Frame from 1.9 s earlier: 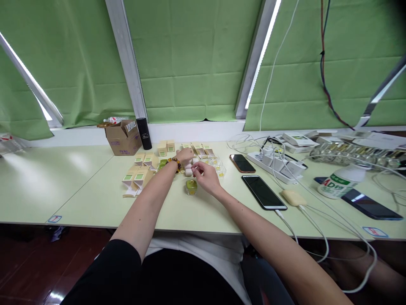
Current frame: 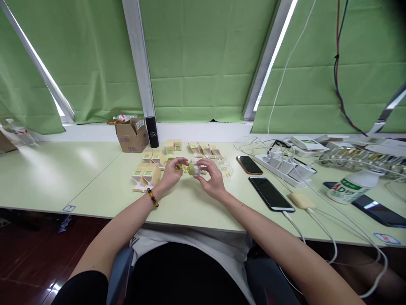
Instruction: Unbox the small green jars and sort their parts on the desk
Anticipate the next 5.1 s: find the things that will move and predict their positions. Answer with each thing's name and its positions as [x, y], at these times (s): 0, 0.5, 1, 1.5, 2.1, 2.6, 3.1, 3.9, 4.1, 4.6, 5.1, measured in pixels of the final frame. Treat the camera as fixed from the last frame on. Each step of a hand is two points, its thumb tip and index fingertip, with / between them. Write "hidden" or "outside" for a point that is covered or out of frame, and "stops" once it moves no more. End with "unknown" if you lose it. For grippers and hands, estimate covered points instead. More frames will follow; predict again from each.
green jar cap shell: [192, 169] [192, 168] [194, 176] [192, 178] [187, 166] [180, 162] [180, 163] [181, 163] [181, 164] [180, 164] [191, 165]
clear jar body: [198, 170] [199, 172] [195, 178] [192, 184] [189, 181] [196, 168] [218, 165] [226, 177] [230, 179] stops
white inner cap: hidden hidden hidden hidden hidden [185, 163] [185, 164] [186, 165] [187, 165] [187, 164] [193, 164]
left hand: [183, 170]/[187, 161] [194, 177]/[194, 163] [197, 184]/[197, 173] [195, 181]/[194, 175] [184, 161]/[184, 165] [178, 156]/[177, 161] [179, 157]/[178, 162] [181, 158]/[178, 162] [182, 159]/[180, 163] [187, 165]/[184, 165] [182, 162]/[181, 158]
right hand: [195, 175]/[196, 165] [198, 170]/[197, 166] [195, 174]/[196, 172] [194, 186]/[192, 172] [191, 187]/[191, 173] [195, 173]/[197, 172] [221, 164]/[222, 168] [234, 180]/[233, 178] [222, 171]/[222, 167] [185, 170]/[186, 158] [191, 170]/[194, 160]

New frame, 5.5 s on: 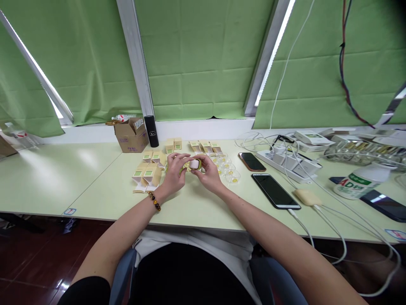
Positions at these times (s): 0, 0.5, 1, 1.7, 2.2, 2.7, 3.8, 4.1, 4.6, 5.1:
green jar cap shell: [193, 164] [196, 165] [194, 165] [187, 158] hidden hidden [194, 165] [193, 164] [200, 159] [213, 148]
white inner cap: [195, 164] [193, 163] [191, 165] [191, 166] [190, 167] [190, 169] [189, 165] [188, 164] [175, 153] hidden
left hand: [184, 168]/[192, 160] [188, 170]/[196, 161] [192, 170]/[194, 161] [186, 159]/[185, 156] [191, 170]/[194, 162] [193, 172]/[193, 168] [189, 169]/[190, 163] [189, 168]/[189, 162] [174, 152]/[175, 151] [188, 160]/[183, 153]
right hand: [191, 170]/[194, 159] [191, 170]/[194, 156] [195, 163]/[192, 160] [202, 159]/[200, 157] [193, 164]/[190, 160] [191, 166]/[188, 164] [192, 171]/[189, 161] [191, 170]/[189, 160] [199, 161]/[201, 153] [212, 151]/[215, 145]

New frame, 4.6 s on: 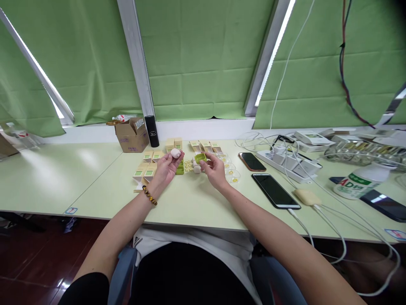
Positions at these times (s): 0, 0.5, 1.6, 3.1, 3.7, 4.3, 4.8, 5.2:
green jar cap shell: [200, 158] [213, 148] [218, 147] [195, 161] stops
left hand: [174, 152]/[176, 151] [188, 159]/[184, 153] [210, 175]/[208, 175] [192, 164]/[189, 163] [190, 165]/[190, 156] [190, 164]/[191, 162] [192, 165]/[191, 166] [193, 165]/[191, 166]
right hand: [199, 160]/[201, 153] [212, 151]/[215, 145] [215, 148]/[218, 142] [193, 168]/[198, 158] stops

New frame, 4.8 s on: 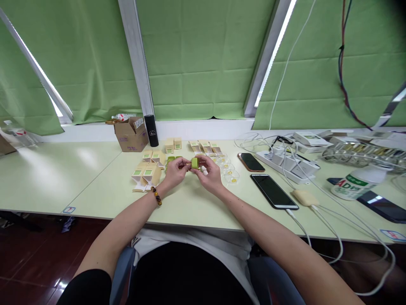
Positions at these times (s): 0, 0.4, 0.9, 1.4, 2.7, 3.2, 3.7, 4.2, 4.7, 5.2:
green jar cap shell: [195, 163] [194, 163] [196, 162] [193, 162] [193, 167] [194, 165] [193, 163] [188, 159] [179, 151] [176, 151]
left hand: [192, 165]/[190, 165] [192, 165]/[190, 166] [191, 166]/[190, 153] [194, 167]/[195, 157] [195, 170]/[195, 162] [195, 168]/[194, 160] [194, 168]/[192, 160] [190, 163]/[187, 156] [182, 154]/[177, 147] [168, 146]/[178, 155]
right hand: [191, 169]/[195, 158] [190, 169]/[195, 159] [194, 168]/[193, 156] [196, 169]/[195, 157] [199, 164]/[195, 166] [200, 164]/[196, 167] [198, 165]/[195, 168] [198, 165]/[195, 168] [195, 169]/[192, 172] [193, 173]/[191, 176]

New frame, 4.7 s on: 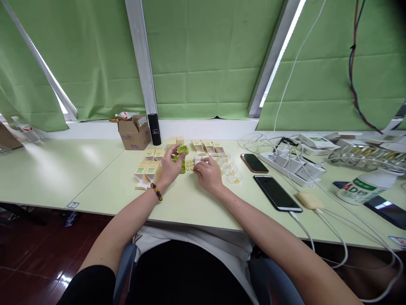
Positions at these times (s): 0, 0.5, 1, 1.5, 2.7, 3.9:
green jar cap shell: [182, 150] [179, 150] [184, 153] [182, 174] stops
left hand: [185, 153]/[180, 146] [172, 144]/[181, 154] [187, 151]/[183, 158] [182, 176]/[180, 179] [181, 178]/[179, 181] [182, 146]/[181, 139]
right hand: [197, 168]/[194, 171] [196, 173]/[193, 175] [195, 173]/[192, 175] [194, 172]/[192, 175] [195, 175]/[193, 177] [191, 179]/[193, 182]

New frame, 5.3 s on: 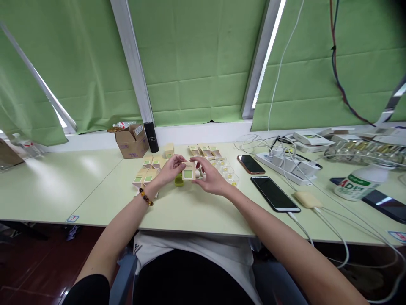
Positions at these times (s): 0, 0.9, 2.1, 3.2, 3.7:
small beige carton with green label: [188, 171] [188, 189] [190, 179] [195, 176] [192, 176]
left hand: [187, 163]/[183, 160] [180, 188]/[185, 177] [185, 187]/[183, 172] [194, 182]/[195, 173] [195, 183]/[193, 169]
right hand: [192, 180]/[190, 160] [198, 191]/[192, 181] [201, 183]/[193, 175] [198, 179]/[197, 166] [208, 169]/[205, 161]

